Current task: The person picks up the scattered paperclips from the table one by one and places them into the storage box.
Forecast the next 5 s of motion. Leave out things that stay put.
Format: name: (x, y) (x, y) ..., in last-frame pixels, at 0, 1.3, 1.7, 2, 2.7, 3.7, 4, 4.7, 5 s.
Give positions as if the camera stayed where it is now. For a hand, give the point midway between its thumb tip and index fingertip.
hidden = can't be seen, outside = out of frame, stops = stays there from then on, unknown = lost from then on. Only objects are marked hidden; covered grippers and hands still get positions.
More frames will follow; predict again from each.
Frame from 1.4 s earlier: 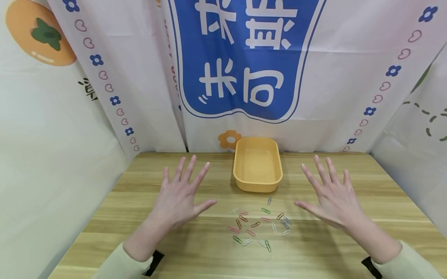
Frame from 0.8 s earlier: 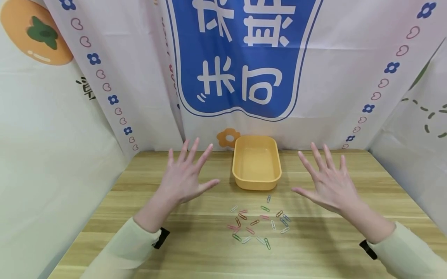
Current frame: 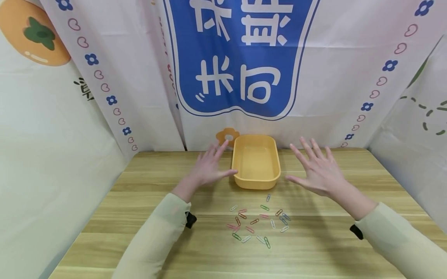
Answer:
red paperclip: (279, 212) (279, 212) (279, 212) (279, 212) (276, 213) (283, 187) (282, 175) (266, 150) (260, 147)
left hand: (226, 155) (231, 166) stops

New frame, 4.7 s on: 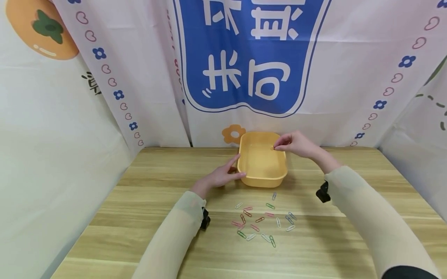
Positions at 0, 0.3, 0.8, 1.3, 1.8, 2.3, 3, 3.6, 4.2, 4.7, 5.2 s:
red paperclip: (274, 148) (268, 145) (262, 147) (263, 159) stops
right hand: (269, 149) (263, 145) (258, 146) (257, 146) (254, 153) (264, 167) (272, 185) (268, 198) (271, 199) stops

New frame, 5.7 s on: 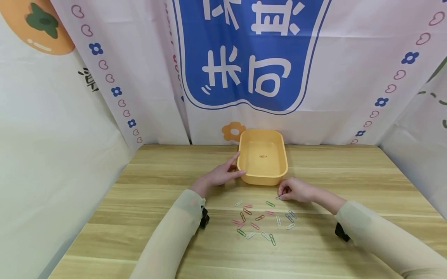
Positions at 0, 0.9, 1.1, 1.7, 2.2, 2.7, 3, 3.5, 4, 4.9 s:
blue paperclip: (279, 197) (279, 198) (281, 197) (284, 181) (281, 162) (274, 146) (269, 141) (266, 142) (261, 163) (261, 163)
right hand: (273, 197) (274, 199) (276, 197) (278, 181) (277, 162) (269, 147) (263, 141) (260, 142) (261, 142) (269, 161)

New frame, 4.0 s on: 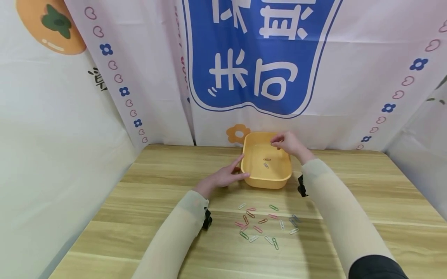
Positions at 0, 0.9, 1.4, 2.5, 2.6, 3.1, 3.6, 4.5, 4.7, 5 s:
green paperclip: (274, 208) (274, 208) (274, 208) (274, 208) (274, 208) (274, 209) (274, 209) (275, 198) (277, 194) (281, 186)
right hand: (266, 144) (274, 163) (280, 178) (271, 206) (270, 207) (268, 208) (268, 208) (269, 199) (272, 195) (276, 186)

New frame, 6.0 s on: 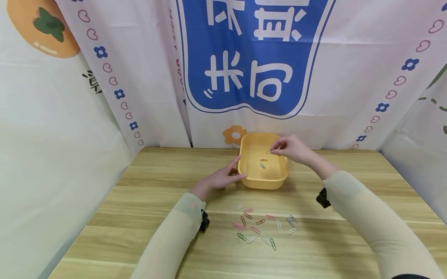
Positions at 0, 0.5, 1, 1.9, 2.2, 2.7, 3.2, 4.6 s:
green paperclip: (270, 153) (266, 146) (266, 144) (258, 166) stops
right hand: (265, 153) (261, 146) (260, 144) (258, 149) (256, 157) (256, 185) (249, 203) (243, 211)

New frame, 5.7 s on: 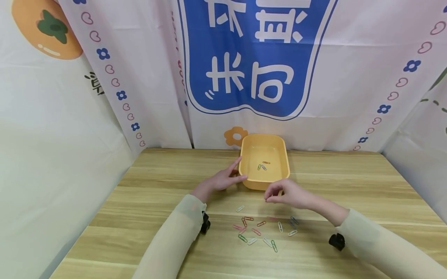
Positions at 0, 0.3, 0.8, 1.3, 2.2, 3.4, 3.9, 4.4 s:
pink paperclip: (265, 201) (270, 194) (274, 178) (271, 156) (267, 140) (256, 158) stops
right hand: (259, 200) (265, 194) (269, 178) (266, 157) (261, 139) (261, 147) (263, 159) (260, 174)

